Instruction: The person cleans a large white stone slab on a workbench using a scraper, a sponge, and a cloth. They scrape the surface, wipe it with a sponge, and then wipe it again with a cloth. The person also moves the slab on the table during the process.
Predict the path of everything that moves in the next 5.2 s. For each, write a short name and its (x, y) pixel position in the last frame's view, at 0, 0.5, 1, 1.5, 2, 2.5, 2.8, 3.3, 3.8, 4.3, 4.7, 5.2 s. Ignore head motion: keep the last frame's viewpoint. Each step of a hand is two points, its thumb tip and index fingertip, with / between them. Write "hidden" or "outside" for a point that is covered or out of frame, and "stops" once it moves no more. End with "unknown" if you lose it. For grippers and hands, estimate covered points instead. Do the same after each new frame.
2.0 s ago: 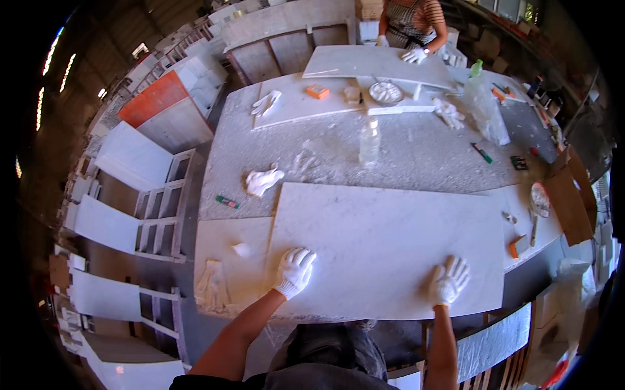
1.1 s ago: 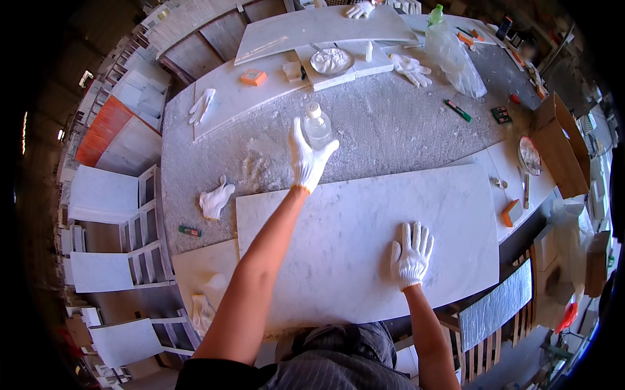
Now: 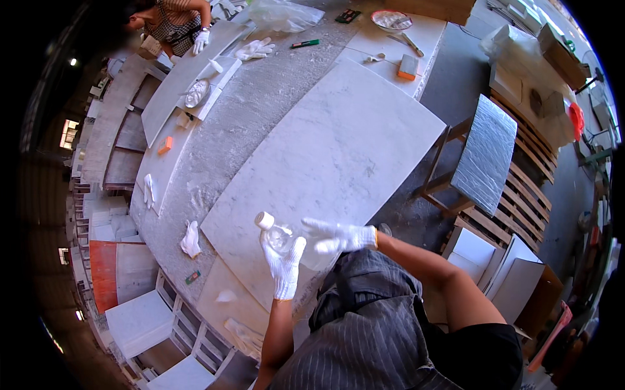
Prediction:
clear plastic bottle with white cap: (278, 238) (354, 218) (374, 188) (386, 152) (415, 117) (398, 142) (362, 184) (320, 239) (282, 295) (270, 322) (253, 328) (204, 347)
left hand: (302, 240)/(274, 223) (366, 232)/(339, 200) (370, 202)/(372, 165) (398, 155)/(408, 138) (429, 126)/(429, 117) (410, 149)/(413, 138) (374, 187)/(384, 176) (340, 232)/(344, 214) (295, 287)/(296, 262) (284, 330)/(269, 305) (280, 331)/(253, 317) (228, 340)/(205, 343)
right hand: (316, 251)/(304, 220) (350, 255)/(352, 233) (420, 244)/(421, 232) (433, 256)/(436, 249) (439, 269)/(440, 266) (438, 272)/(438, 270) (441, 258)/(440, 256) (434, 248)/(432, 245) (427, 239)/(426, 235) (404, 253)/(403, 249) (348, 285)/(348, 281) (272, 343)/(257, 342)

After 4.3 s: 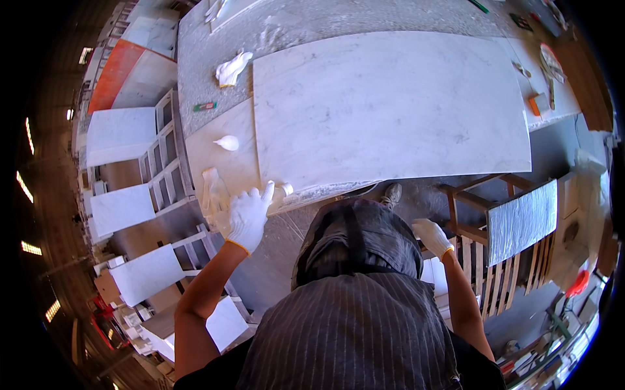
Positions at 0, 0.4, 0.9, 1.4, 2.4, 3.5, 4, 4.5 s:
clear plastic bottle with white cap: (262, 203) (247, 198) (181, 189) (181, 150) (175, 151) stops
stained white glove used as a wiping cloth: (214, 195) (214, 195) (214, 195) (251, 195) (432, 161) (506, 165) (518, 167) (461, 170)
left hand: (262, 217)/(268, 183) (256, 215)/(240, 184) (199, 193)/(172, 183) (196, 143)/(183, 140) (344, 132)/(346, 112) (391, 79)/(395, 62) (384, 82)/(391, 66) unknown
right hand: (414, 229)/(413, 224) (361, 219)/(360, 214) (238, 222)/(225, 212) (262, 220)/(253, 218) (417, 162)/(425, 164) (513, 163)/(517, 168) (526, 165)/(526, 170) (463, 171)/(468, 172)

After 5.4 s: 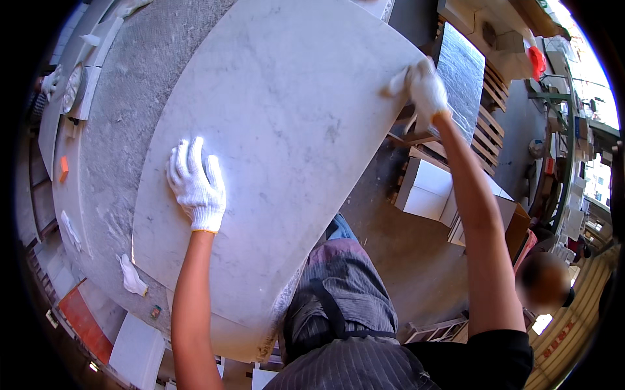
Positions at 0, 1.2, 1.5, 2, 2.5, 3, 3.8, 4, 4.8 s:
stained white glove used as a wiping cloth: (406, 80) (350, 157) (273, 285) (336, 186) (254, 308) (366, 130) (340, 175) (279, 272) (391, 93)
left hand: (213, 158)/(198, 139) (213, 146)/(199, 128) (214, 138)/(199, 122) (207, 149)/(199, 137) (210, 140)/(196, 125) (204, 157)/(193, 140) (209, 145)/(197, 129) (209, 140)/(197, 124) (206, 159)/(194, 141)
right hand: (407, 71)/(412, 72) (363, 149)/(363, 142) (279, 292)/(274, 289) (337, 177)/(340, 172) (260, 315)/(257, 311) (372, 117)/(377, 116) (346, 160)/(354, 152) (282, 273)/(282, 269) (398, 80)/(403, 82)

